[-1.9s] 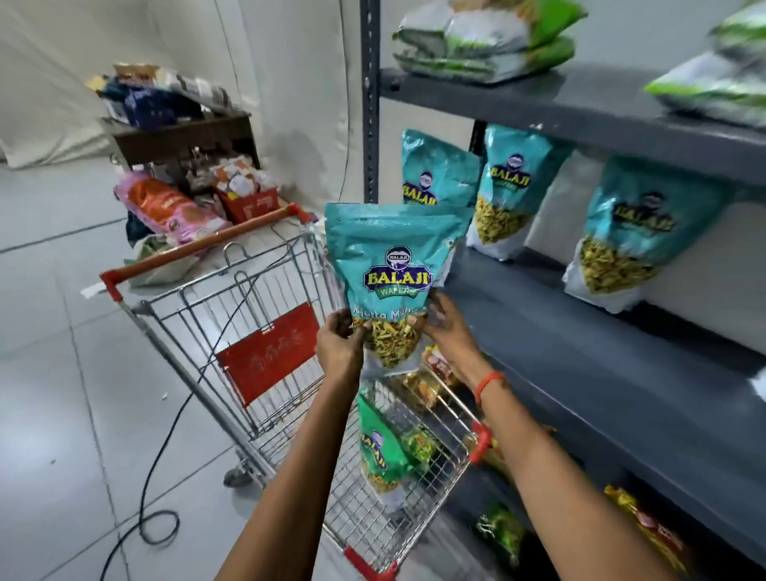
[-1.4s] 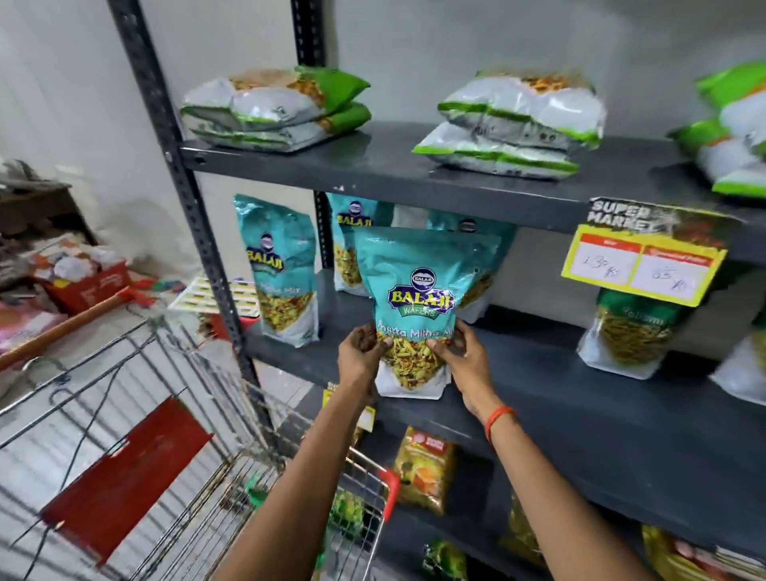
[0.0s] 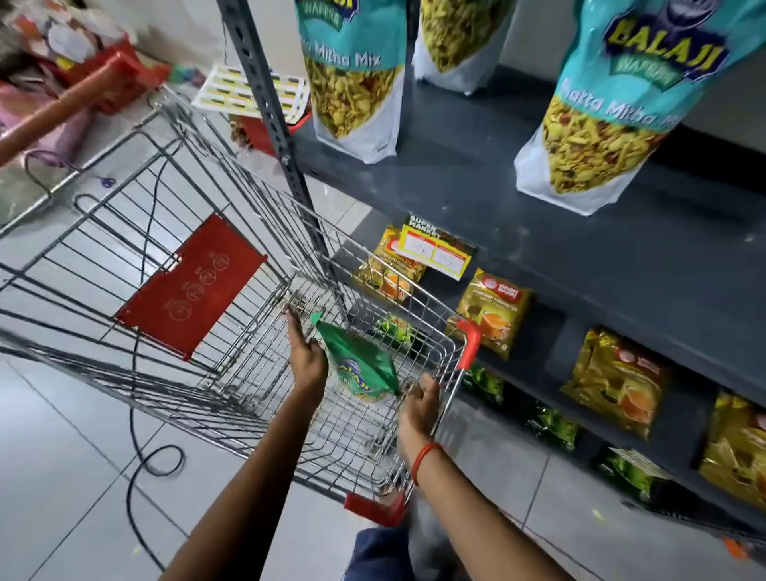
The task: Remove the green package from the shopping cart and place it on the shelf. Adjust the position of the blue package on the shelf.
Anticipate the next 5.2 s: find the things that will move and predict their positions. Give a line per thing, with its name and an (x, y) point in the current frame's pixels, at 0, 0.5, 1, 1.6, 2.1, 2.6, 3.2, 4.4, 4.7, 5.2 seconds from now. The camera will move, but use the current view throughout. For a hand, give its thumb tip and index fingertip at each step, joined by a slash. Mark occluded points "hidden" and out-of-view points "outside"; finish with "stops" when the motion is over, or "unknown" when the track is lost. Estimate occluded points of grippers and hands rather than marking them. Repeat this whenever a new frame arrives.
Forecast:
teal Balaji Khatta Mitha Mix pouch: (634, 90) (634, 90) (634, 90) (634, 90) (634, 90) (634, 90) (634, 90) (632, 68) (628, 78) (616, 109)
green Balaji Ratlami Sev pouch: (357, 363) (355, 360) (401, 337) outside outside outside outside outside stops
left hand: (313, 350)/(292, 312) (337, 379)/(343, 356) (357, 344)/(354, 306) outside outside outside outside (553, 156)/(520, 109) (544, 174)/(541, 154) (533, 189)/(521, 145)
right hand: (419, 390)/(422, 369) (370, 397)/(382, 391) (401, 360)/(411, 357) outside outside outside outside (594, 175)/(650, 147) (564, 187)/(615, 153) (562, 196)/(628, 164)

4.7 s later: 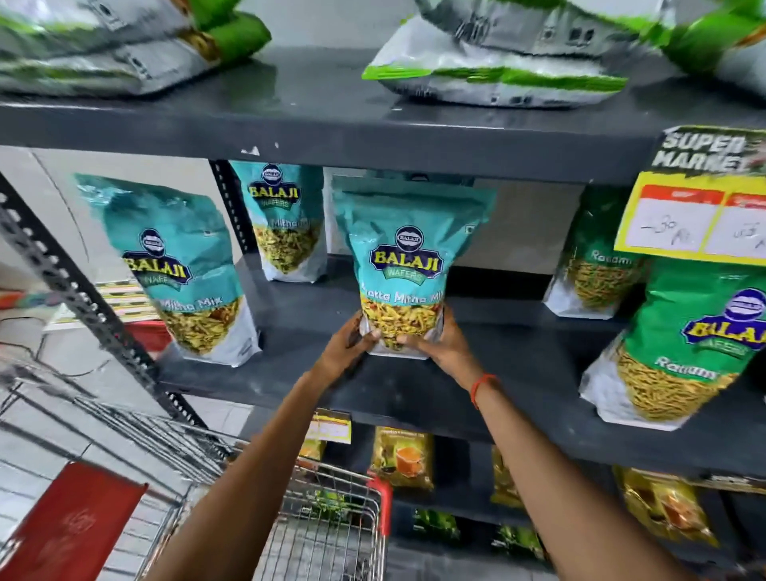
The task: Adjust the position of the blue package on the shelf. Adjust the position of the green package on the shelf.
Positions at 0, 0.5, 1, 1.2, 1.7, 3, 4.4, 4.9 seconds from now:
teal Balaji Khatta Mitha Mix pouch: (406, 266) (403, 291) (407, 289) (407, 289) (407, 289) (406, 299) (397, 308) (397, 308)
green Balaji Ratlami Sev pouch: (688, 345) (688, 345) (688, 345) (688, 345) (688, 345) (688, 345) (689, 332) (675, 330)
teal Balaji Khatta Mitha Mix pouch: (176, 271) (176, 271) (176, 271) (192, 271) (195, 285) (195, 285) (195, 285) hidden
left hand: (380, 338)/(375, 321) (371, 358)/(354, 324) (218, 335)/(161, 317) (201, 340)/(155, 323) (219, 338)/(161, 323) (397, 371)/(342, 306) (687, 395)/(620, 330) outside
right hand: (394, 347)/(422, 309) (389, 363)/(426, 322) (253, 326)/(279, 291) (215, 352)/(254, 303) (235, 338)/(260, 300) (415, 365)/(463, 321) (742, 401)/(765, 367) outside

